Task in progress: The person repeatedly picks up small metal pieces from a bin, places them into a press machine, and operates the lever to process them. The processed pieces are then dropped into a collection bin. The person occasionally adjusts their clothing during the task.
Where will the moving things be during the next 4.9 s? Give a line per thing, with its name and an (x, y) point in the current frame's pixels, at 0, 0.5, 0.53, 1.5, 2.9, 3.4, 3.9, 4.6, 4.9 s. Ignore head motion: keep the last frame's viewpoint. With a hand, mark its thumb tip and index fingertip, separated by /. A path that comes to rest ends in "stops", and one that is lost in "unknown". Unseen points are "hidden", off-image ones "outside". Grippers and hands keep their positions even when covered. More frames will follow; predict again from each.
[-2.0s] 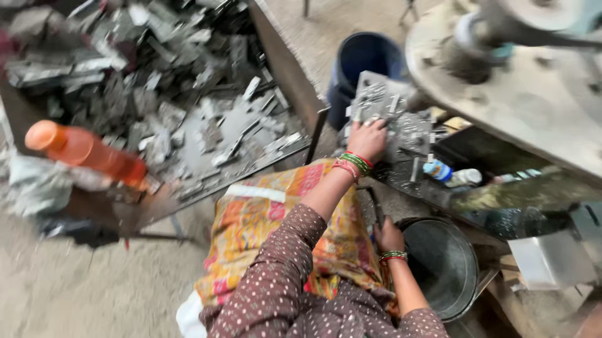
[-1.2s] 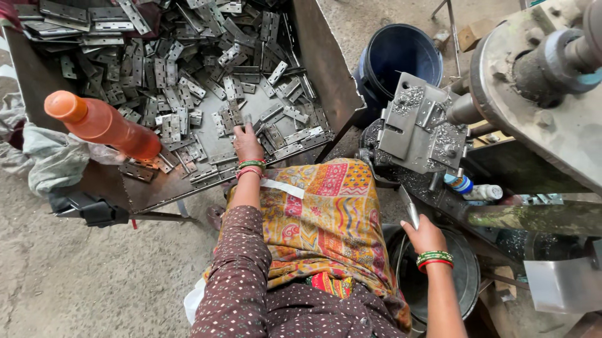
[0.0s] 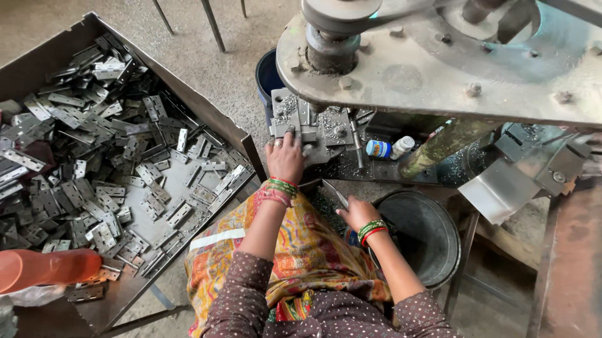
small steel hinge: (293, 135) (291, 132) (290, 133) (293, 141) (303, 120) (301, 115) (300, 108) (303, 123) (310, 158)
left hand: (302, 151)/(298, 138) (293, 141)/(296, 135) (293, 142)/(296, 136) (287, 151)/(285, 143) (309, 142)/(306, 133) (307, 134)/(305, 130) (302, 126)/(304, 125) (311, 144)/(306, 143) (317, 176)/(317, 160)

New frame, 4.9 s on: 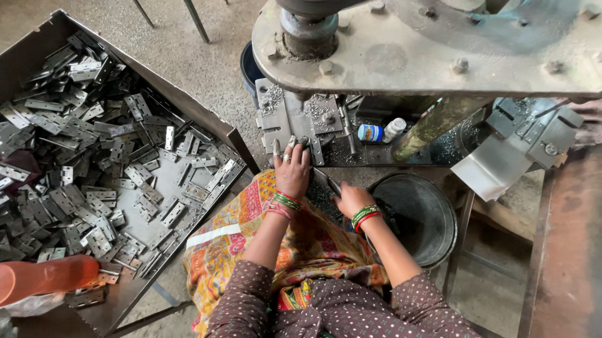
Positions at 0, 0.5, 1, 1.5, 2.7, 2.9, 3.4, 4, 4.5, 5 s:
metal press lever handle: (334, 188) (336, 189) (334, 187) (333, 194) (330, 197) (330, 190) (330, 198) (309, 169) (299, 157) (313, 172)
small steel hinge: (300, 145) (287, 133) (296, 126) (292, 115) (288, 110) (286, 107) hidden hidden hidden hidden
small steel hinge: hidden hidden hidden hidden hidden hidden hidden hidden (137, 124) (184, 140)
left hand: (309, 162)/(307, 146) (289, 142)/(287, 131) (305, 148)/(301, 136) (298, 139)/(297, 136) (291, 130)/(292, 130) (289, 126)/(290, 125) (294, 120)/(290, 114) (171, 155)/(159, 143) (149, 123)/(142, 116) (187, 151)/(170, 136)
right hand: (331, 198)/(345, 192) (333, 201)/(345, 196) (330, 198)/(344, 192) (329, 199)/(338, 191) (325, 205)/(335, 198) (325, 198)/(337, 195) (322, 200)/(334, 193) (307, 181)/(321, 174) (298, 167)/(310, 160) (312, 183)/(323, 177)

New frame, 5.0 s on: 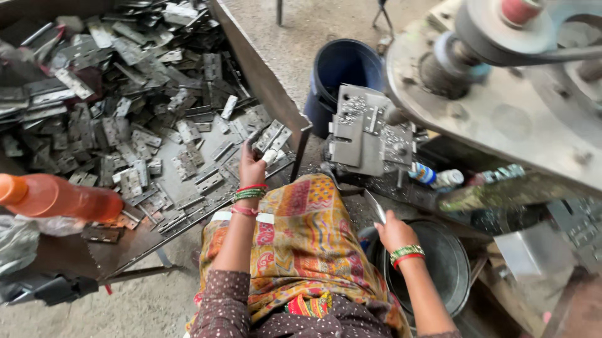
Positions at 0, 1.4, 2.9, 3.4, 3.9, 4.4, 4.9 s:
metal press lever handle: (380, 212) (391, 229) (385, 241) (388, 236) (387, 238) (386, 239) (386, 233)
small steel hinge: (271, 138) (380, 153) (383, 146) (386, 139) (384, 143) (383, 143) (389, 192)
left hand: (271, 151)/(258, 128) (383, 177)/(379, 170) (386, 163)/(383, 162) (385, 157)/(383, 155) (380, 162)/(377, 161) (379, 162)/(377, 160) (389, 207)/(393, 198)
right hand: (376, 224)/(389, 221) (387, 243)/(400, 239) (380, 244)/(389, 242) (382, 243)/(392, 240) (380, 246)/(393, 245) (380, 245)/(391, 244) (381, 245)/(395, 241)

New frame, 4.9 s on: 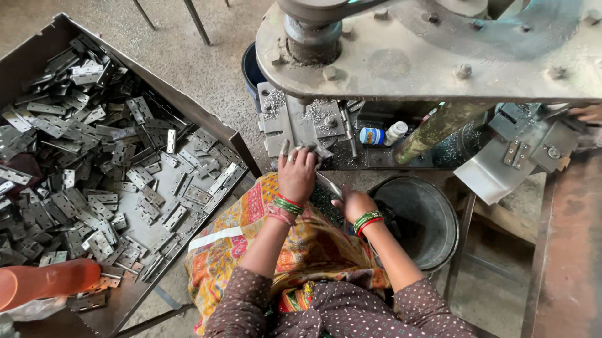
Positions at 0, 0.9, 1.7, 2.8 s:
metal press lever handle: (335, 190) (337, 194) (335, 200) (336, 203)
small steel hinge: (307, 147) (295, 143) (294, 121) (292, 119)
left hand: (313, 161)/(312, 151) (301, 164)/(296, 149) (300, 145)/(297, 140) (296, 135)/(294, 133)
right hand: (334, 202)/(346, 194) (335, 206)/(346, 197) (330, 207)/(339, 195) (330, 210)/(338, 205)

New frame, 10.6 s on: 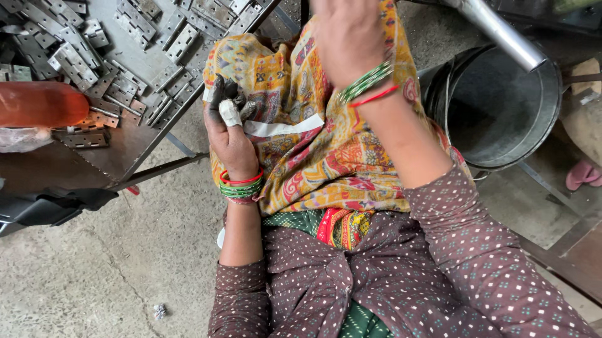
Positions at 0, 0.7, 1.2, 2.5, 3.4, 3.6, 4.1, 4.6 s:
small steel hinge: hidden hidden hidden hidden outside outside (117, 8) outside
left hand: (226, 104)/(219, 84) (221, 108)/(218, 88) (203, 118)/(192, 95) (196, 119)/(176, 109) outside outside (124, 22)/(105, 16) (308, 10)/outside
right hand: (323, 19)/(319, 2) (322, 103)/(316, 98) (332, 81)/(326, 65) (312, 151)/(302, 131) (308, 121)/(301, 111) (309, 118)/(304, 112) (312, 115)/(310, 110) (294, 145)/(288, 134)

